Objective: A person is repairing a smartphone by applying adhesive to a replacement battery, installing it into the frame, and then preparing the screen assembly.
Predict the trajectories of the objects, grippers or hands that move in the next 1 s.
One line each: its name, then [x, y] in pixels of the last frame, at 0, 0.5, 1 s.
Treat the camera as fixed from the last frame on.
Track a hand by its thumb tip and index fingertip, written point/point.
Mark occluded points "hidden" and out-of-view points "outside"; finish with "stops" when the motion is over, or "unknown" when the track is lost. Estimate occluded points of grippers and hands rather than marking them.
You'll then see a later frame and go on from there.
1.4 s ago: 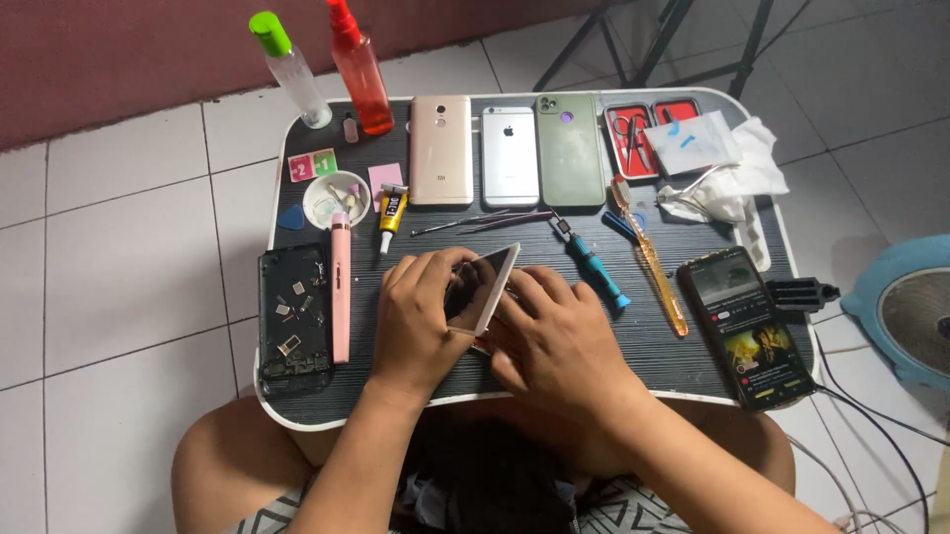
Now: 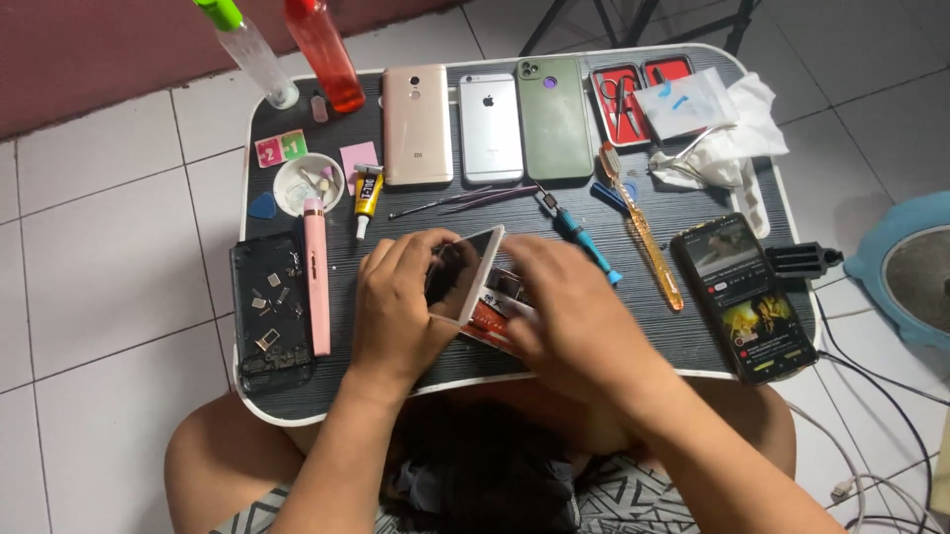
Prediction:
white-bordered smartphone screen assembly: [462, 276] [478, 292] [480, 308]
left hand: [471, 273]/[458, 242] [467, 289]/[458, 247] [467, 341]/[427, 256]
right hand: [511, 323]/[502, 248] [472, 353]/[464, 305] [499, 364]/[497, 295]

